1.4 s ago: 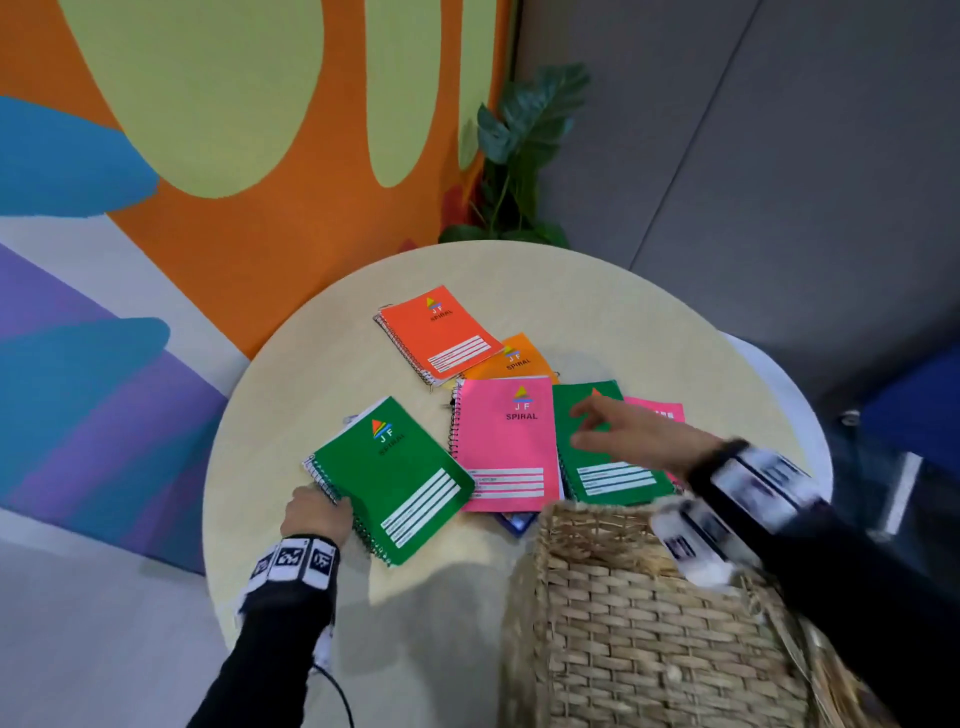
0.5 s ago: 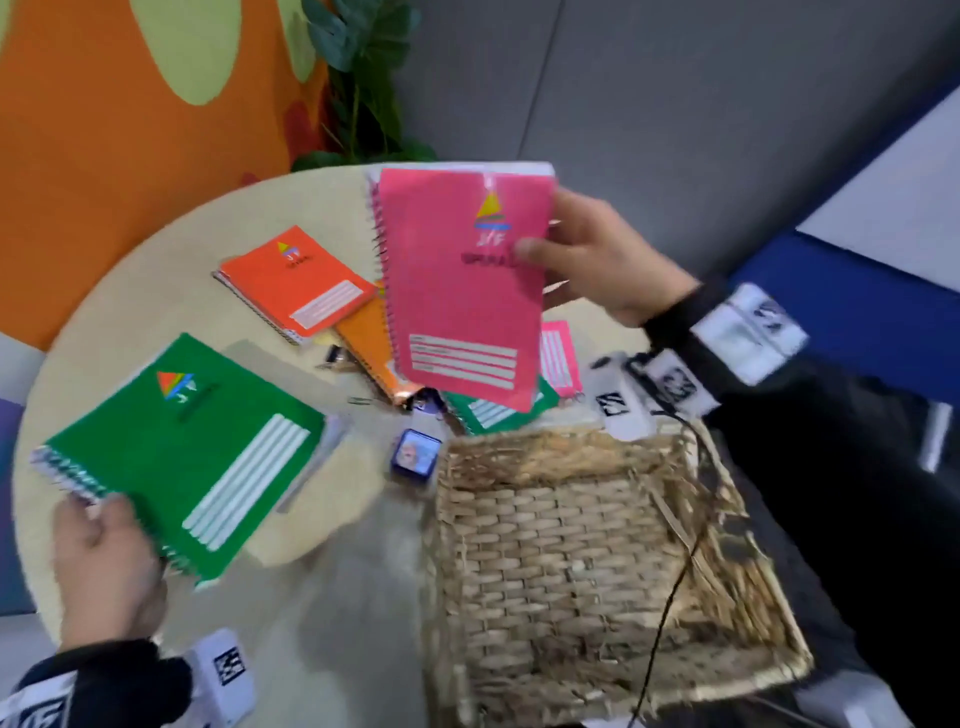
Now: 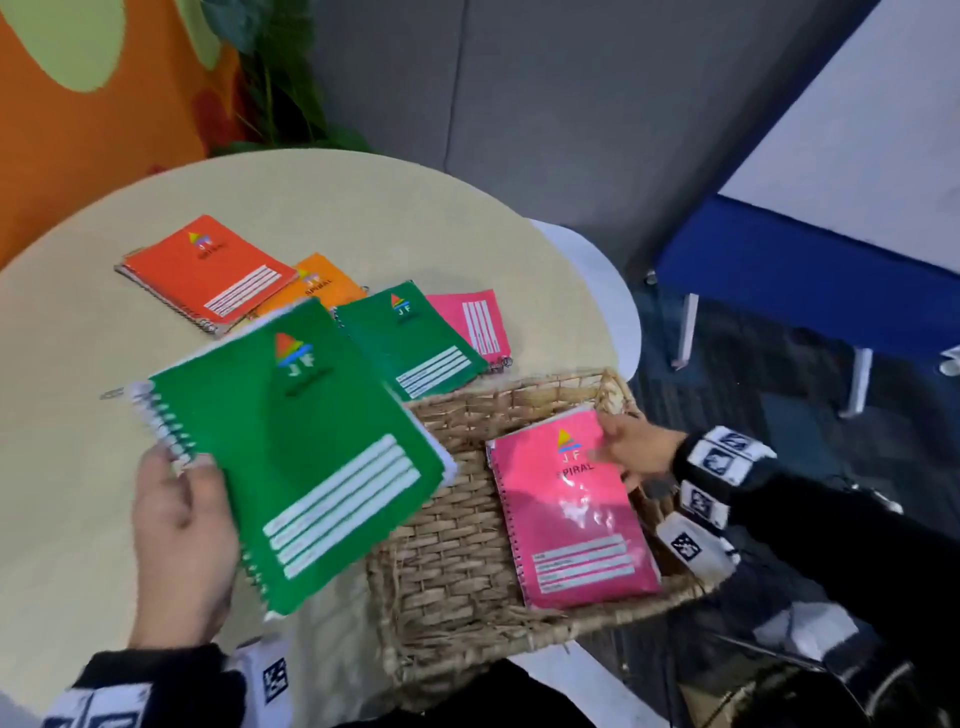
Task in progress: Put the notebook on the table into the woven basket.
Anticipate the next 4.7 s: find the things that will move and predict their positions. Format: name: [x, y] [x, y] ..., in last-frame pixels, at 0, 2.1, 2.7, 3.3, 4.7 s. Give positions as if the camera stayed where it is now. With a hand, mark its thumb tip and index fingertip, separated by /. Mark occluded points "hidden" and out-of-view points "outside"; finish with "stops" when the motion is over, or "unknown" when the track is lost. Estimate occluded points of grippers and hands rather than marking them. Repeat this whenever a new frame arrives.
green spiral notebook: [293, 450] hidden hidden [435, 430] [520, 557]
light orange spiral notebook: [318, 285] [320, 309] [337, 270] [581, 499] [500, 423]
right hand: [591, 460]/[576, 451] [330, 322]/[371, 290] [378, 239]/[381, 249] [618, 513]/[606, 510] [577, 386]/[584, 406]

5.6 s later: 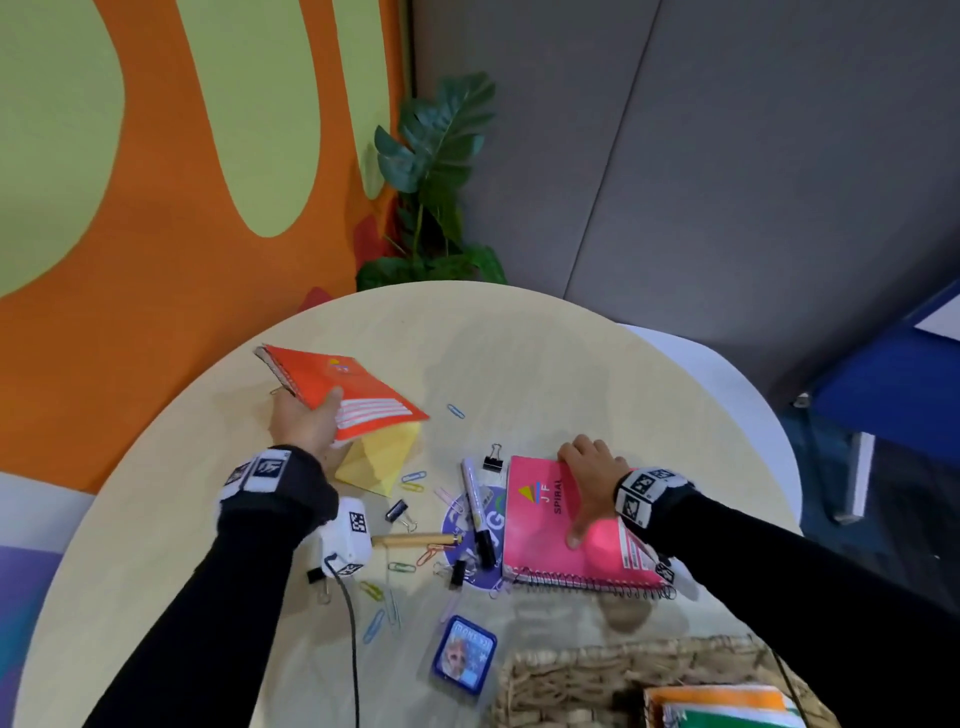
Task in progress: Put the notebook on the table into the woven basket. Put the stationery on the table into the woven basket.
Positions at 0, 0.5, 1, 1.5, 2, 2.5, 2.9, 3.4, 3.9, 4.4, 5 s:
red-orange spiral notebook: [345, 393] [363, 468] [408, 653] outside outside outside outside stops
pink spiral notebook: [582, 525] [627, 510] outside [752, 716] stops
small blue box with picture: [465, 654] [465, 654] [465, 654] [465, 654] [465, 654] [471, 660] [436, 642] outside outside outside outside
lavender marker with black cap: [477, 513] [477, 513] [477, 513] [477, 513] [477, 513] [477, 513] [477, 513] [461, 514] outside outside outside
right hand: [565, 548]/[563, 467] [641, 503]/[627, 478] outside outside outside outside [566, 580]/[584, 586] [470, 513]/[471, 518] outside outside outside

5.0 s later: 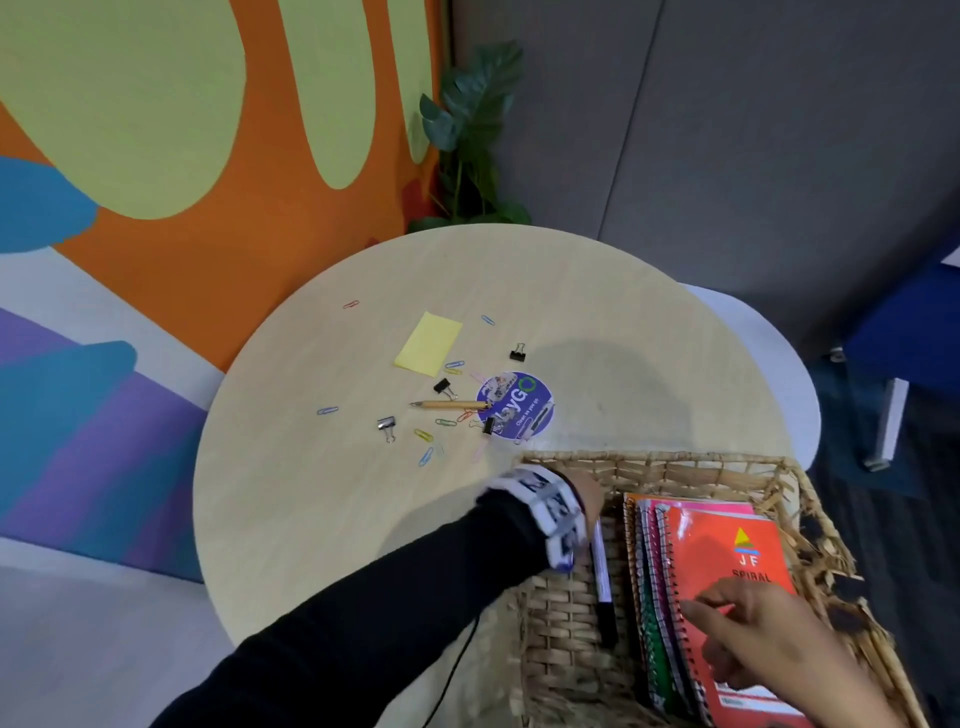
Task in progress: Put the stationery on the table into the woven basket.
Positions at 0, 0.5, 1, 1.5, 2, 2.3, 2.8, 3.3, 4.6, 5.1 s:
wooden pen: [450, 404] [458, 406] [398, 388] [417, 438] [529, 438] [586, 555] [585, 559] stops
black binder clip: [442, 386] [442, 386] [439, 383] [474, 362] [524, 516] [564, 636] [564, 636] [564, 636] [564, 636] hidden
black binder clip: [489, 426] [489, 426] [489, 426] [489, 426] [489, 426] [489, 426] [489, 426] hidden [563, 460] hidden
black binder clip: [386, 425] [386, 425] [386, 425] [386, 425] [386, 425] [386, 425] [386, 425] [386, 425] [383, 389] [537, 527]
left hand: [591, 528]/[576, 526] [437, 410]/[439, 405] [379, 402]/[382, 398] [414, 465]/[406, 445] [530, 465]/[550, 454] [600, 520]/[610, 526] [601, 600]/[587, 581] [521, 435]/[516, 447] [402, 390]/[398, 395] [545, 542]/[538, 529]
right hand: [683, 609]/[693, 632] [566, 395]/[562, 394] [447, 374]/[446, 372] [478, 376]/[473, 371] [572, 619]/[563, 620] [633, 647]/[621, 602] [774, 673]/[773, 640] [656, 491]/[659, 490] [561, 473]/[550, 475] [560, 621]/[549, 587]

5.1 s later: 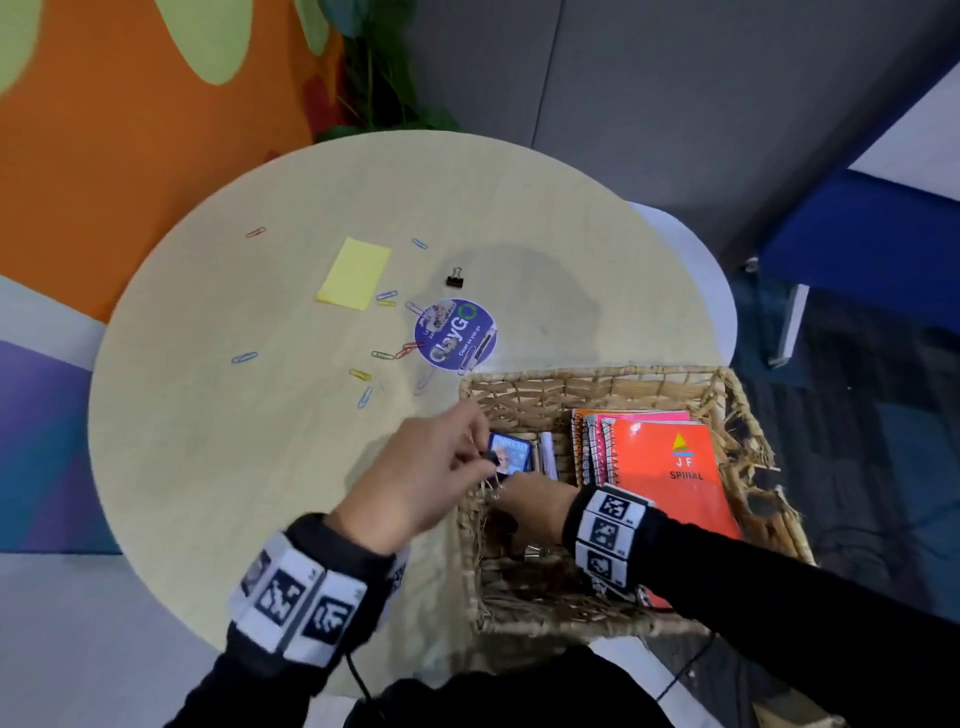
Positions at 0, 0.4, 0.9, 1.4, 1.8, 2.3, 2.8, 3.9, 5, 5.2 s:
left hand: [498, 471]/[490, 460] [520, 539]/[523, 541] [537, 519]/[537, 517] [232, 352]/[230, 350] [240, 349]/[240, 349] [248, 400]/[235, 395] [293, 396]/[283, 394] [493, 502]/[511, 491] [369, 394]/[361, 400] [362, 392]/[357, 400]
right hand: [516, 539]/[503, 510] [580, 505]/[568, 475] [568, 495]/[557, 479] [361, 306]/[359, 307] [275, 243]/[280, 247] [262, 253]/[250, 246] [291, 248]/[282, 260] [537, 463]/[525, 465] [389, 359]/[375, 356] [385, 370]/[386, 371]

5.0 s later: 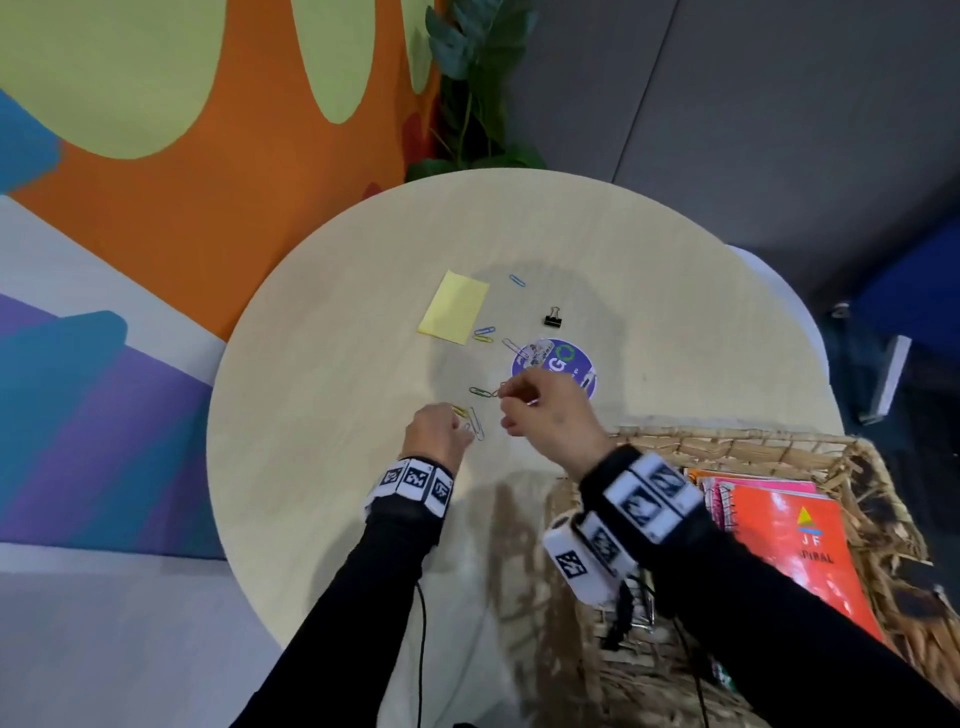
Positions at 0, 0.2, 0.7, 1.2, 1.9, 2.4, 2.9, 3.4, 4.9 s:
long pale paper clip: [475, 423] [475, 423] [474, 424] hidden hidden hidden [616, 549] stops
left hand: [469, 431]/[459, 437] [460, 428]/[453, 435] [447, 438]/[442, 445] [478, 464]/[497, 468] [613, 566]/[629, 556] [624, 570]/[621, 563] [452, 406]/[455, 402] [451, 413]/[451, 407] [607, 540]/[619, 546]
right hand: [508, 404]/[496, 401] [490, 410]/[488, 410] [474, 419]/[485, 414] [605, 499]/[606, 506] [638, 527]/[639, 518] [707, 535]/[699, 556] [622, 374]/[610, 379] [528, 359]/[525, 365] [624, 543]/[618, 526]

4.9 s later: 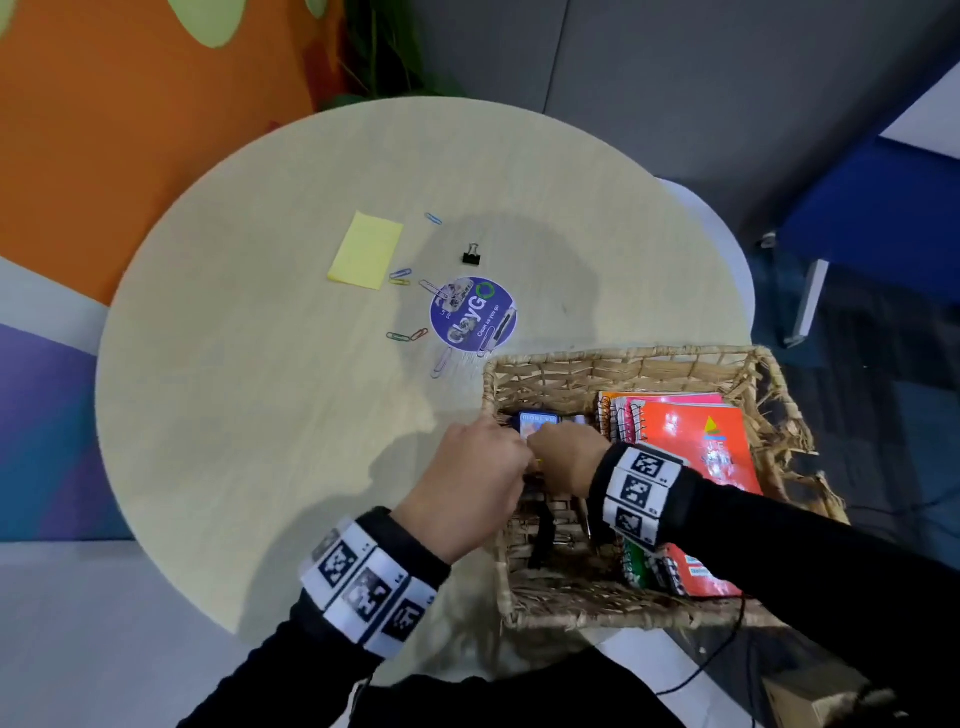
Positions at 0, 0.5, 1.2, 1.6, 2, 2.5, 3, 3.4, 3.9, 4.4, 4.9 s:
yellow sticky note pad: [366, 251] [366, 251] [366, 251] [368, 248] [346, 255] [348, 290] [587, 364] [573, 401] [553, 400] stops
black binder clip: [471, 257] [471, 257] [471, 257] [465, 254] [481, 229] [566, 529] [556, 548] [559, 549] [559, 549] hidden hidden
left hand: [513, 464]/[529, 469] [541, 492]/[537, 492] [368, 260]/[325, 245] [379, 279]/[334, 261] [339, 264]/[318, 270] [332, 329]/[335, 343] [545, 369]/[545, 365] [532, 373]/[538, 366] [449, 329]/[450, 328] [398, 338]/[398, 337] [380, 336]/[392, 324]
right hand: [543, 469]/[539, 455] [589, 459]/[592, 469] [490, 233]/[491, 228] [460, 252]/[466, 252] [481, 238]/[481, 230] [577, 524]/[556, 528] [575, 530]/[530, 519] [666, 566]/[628, 525] [628, 456]/[604, 424] [460, 277]/[453, 281] [412, 329]/[427, 316]

